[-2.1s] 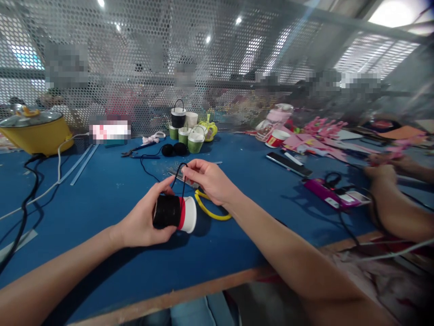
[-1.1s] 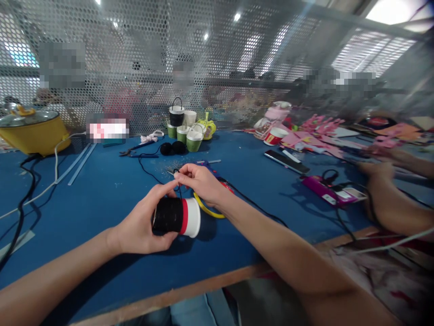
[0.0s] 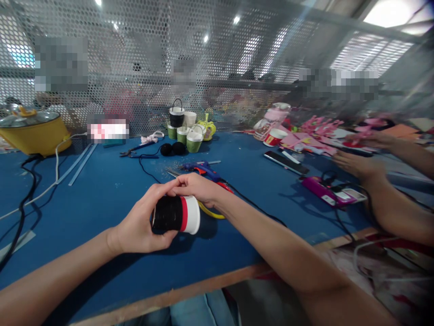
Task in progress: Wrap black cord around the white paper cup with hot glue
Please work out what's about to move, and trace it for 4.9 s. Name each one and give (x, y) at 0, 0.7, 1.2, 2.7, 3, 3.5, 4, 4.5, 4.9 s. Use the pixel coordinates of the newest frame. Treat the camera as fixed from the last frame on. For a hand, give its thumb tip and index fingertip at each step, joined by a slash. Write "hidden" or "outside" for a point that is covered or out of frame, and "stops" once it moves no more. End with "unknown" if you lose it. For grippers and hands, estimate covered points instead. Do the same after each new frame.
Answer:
white paper cup with red band and black wrapping: (177, 215) (167, 191) (167, 191) (179, 214) (181, 219) (174, 202) (168, 193) (159, 184) (158, 184)
blue hot glue gun: (202, 171) (202, 171) (202, 171) (202, 171) (202, 171) (202, 168) (204, 154) (202, 171) (198, 176)
black cord: (151, 175) (140, 165) (140, 165) (177, 180) (169, 182) (138, 162) stops
left hand: (173, 225)/(180, 180) (169, 203)/(158, 164) (170, 200)/(160, 167) (178, 229)/(181, 185) (180, 235)/(187, 202) (174, 214)/(175, 187) (169, 205)/(169, 180) (161, 194)/(161, 171) (161, 194)/(159, 171)
right hand: (168, 193)/(173, 192) (178, 175)/(184, 187) (180, 178)/(183, 180) (175, 181)/(175, 176) (171, 183)/(168, 179) (206, 173)/(208, 174) (202, 166)/(206, 165) (197, 181)/(204, 188) (195, 187)/(200, 195)

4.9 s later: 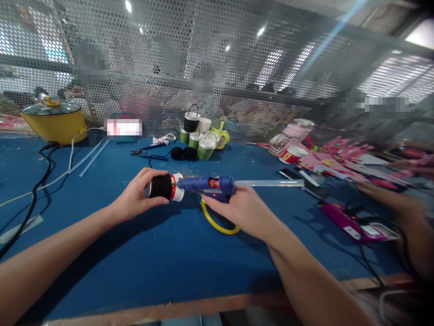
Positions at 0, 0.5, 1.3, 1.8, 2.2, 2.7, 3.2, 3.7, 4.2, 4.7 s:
white paper cup with red band and black wrapping: (166, 187) (167, 188) (168, 188) (169, 189) (172, 194) (174, 197) (173, 195) (174, 196) (170, 191) (170, 191)
left hand: (168, 198)/(168, 174) (168, 199)/(169, 175) (168, 200)/(171, 175) (167, 200)/(170, 177) (167, 203)/(173, 182) (168, 205)/(175, 186) (169, 205)/(174, 182) (170, 205)/(175, 184) (171, 204)/(170, 178) (171, 204)/(167, 178)
right hand: (204, 196)/(208, 206) (205, 197)/(208, 204) (208, 196)/(211, 204) (210, 195)/(216, 206) (211, 192)/(210, 197) (210, 191)/(208, 194) (210, 192)/(210, 196) (211, 191)/(208, 193) (211, 195)/(218, 208) (212, 197)/(222, 210)

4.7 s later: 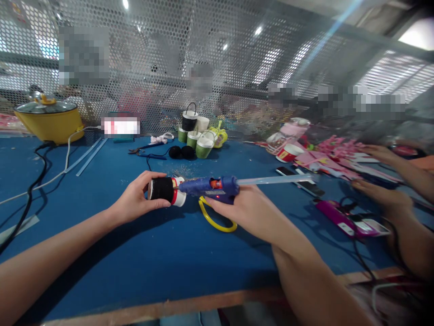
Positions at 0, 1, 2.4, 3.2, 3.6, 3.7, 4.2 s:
white paper cup with red band and black wrapping: (167, 190) (172, 195) (180, 211) (183, 212) (184, 213) (183, 208) (177, 196)
blue hot glue gun: (213, 187) (215, 161) hidden (211, 172) stops
black cord: (148, 163) (148, 163) (191, 175) (181, 187) (180, 186) (188, 181) (156, 172)
left hand: (169, 202)/(165, 177) (169, 207)/(172, 183) (179, 229)/(183, 194) (177, 228)/(186, 200) (174, 224)/(187, 206) (173, 219)/(185, 201) (175, 213)/(172, 182)
right hand: (209, 195)/(220, 208) (210, 171)/(214, 170) (188, 172)/(194, 181) (179, 187)/(189, 192) (181, 184)/(187, 189) (186, 178)/(191, 187) (187, 186)/(187, 181)

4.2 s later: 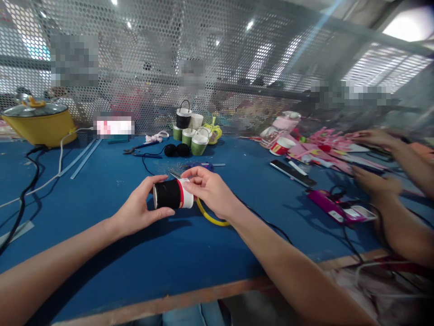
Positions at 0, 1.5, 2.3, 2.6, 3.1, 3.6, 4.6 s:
white paper cup with red band and black wrapping: (174, 194) (183, 222) (172, 200) (169, 199) (165, 194) stops
blue hot glue gun: (203, 167) (203, 167) (204, 162) (212, 159) (208, 173) (205, 177) (205, 182)
black cord: (150, 171) (175, 188) (146, 166) stops
left hand: (172, 210)/(168, 180) (177, 237)/(188, 204) (165, 210)/(173, 189) (163, 209)/(171, 188) (162, 204)/(167, 184) (162, 204)/(167, 184) (164, 202)/(163, 182)
right hand: (183, 183)/(182, 179) (176, 186)/(170, 182) (210, 172)/(209, 166) (205, 171)/(209, 173) (201, 186)/(218, 198) (198, 188)/(219, 202) (200, 193)/(221, 200)

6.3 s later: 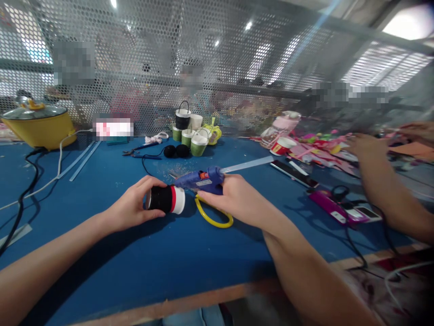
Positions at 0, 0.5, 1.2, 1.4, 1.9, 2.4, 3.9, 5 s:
white paper cup with red band and black wrapping: (167, 199) (169, 202) (165, 198) (165, 197) (166, 199) (169, 200) (177, 212) (175, 211)
blue hot glue gun: (202, 180) (204, 180) (205, 183) (205, 185) (205, 181) (201, 176) (198, 166) (198, 166)
black cord: (144, 168) (144, 168) (144, 168) (144, 168) (144, 168) (144, 168) (149, 176) (180, 169)
left hand: (164, 210)/(166, 188) (163, 212)/(169, 192) (163, 208)/(164, 187) (163, 207)/(162, 186) (164, 210)/(166, 189) (164, 212)/(168, 191) (168, 217)/(179, 201) (173, 220)/(171, 198)
right hand: (201, 191)/(221, 198) (202, 191)/(224, 198) (202, 195)/(220, 203) (203, 197)/(221, 203) (202, 192)/(221, 200) (197, 189)/(213, 196) (172, 195)/(173, 192) (182, 169)/(181, 166)

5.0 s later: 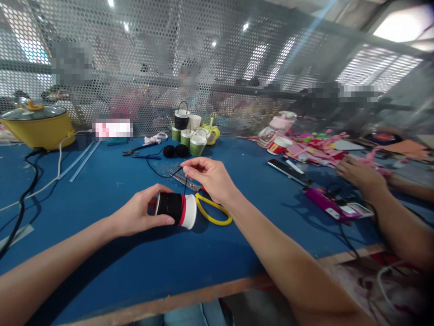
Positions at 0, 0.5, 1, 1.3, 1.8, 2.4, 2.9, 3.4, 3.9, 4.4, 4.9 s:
white paper cup with red band and black wrapping: (176, 209) (180, 213) (180, 210) (181, 210) (181, 209) (171, 190) (171, 196) (176, 208) (177, 209) (180, 216) (176, 214)
black cord: (180, 168) (180, 169) (178, 177) (177, 182) (174, 186) (153, 168) (156, 172) (162, 180) (169, 184) (163, 187) (156, 176)
left hand: (174, 219)/(172, 197) (177, 226)/(174, 200) (176, 228)/(177, 197) (175, 228)/(178, 198) (173, 226)/(179, 200) (168, 205)/(165, 182) (170, 207)/(165, 183) (173, 221)/(177, 194) (171, 222)/(177, 196) (173, 227)/(183, 198) (172, 226)/(180, 198)
right hand: (182, 169)/(182, 166) (180, 170)/(180, 167) (178, 177)/(177, 175) (176, 182)/(175, 180) (176, 186)/(175, 184) (179, 182)/(175, 174) (176, 189)/(177, 181) (175, 187)/(177, 189) (175, 187)/(180, 189) (171, 182)/(167, 180) (203, 176)/(204, 176)

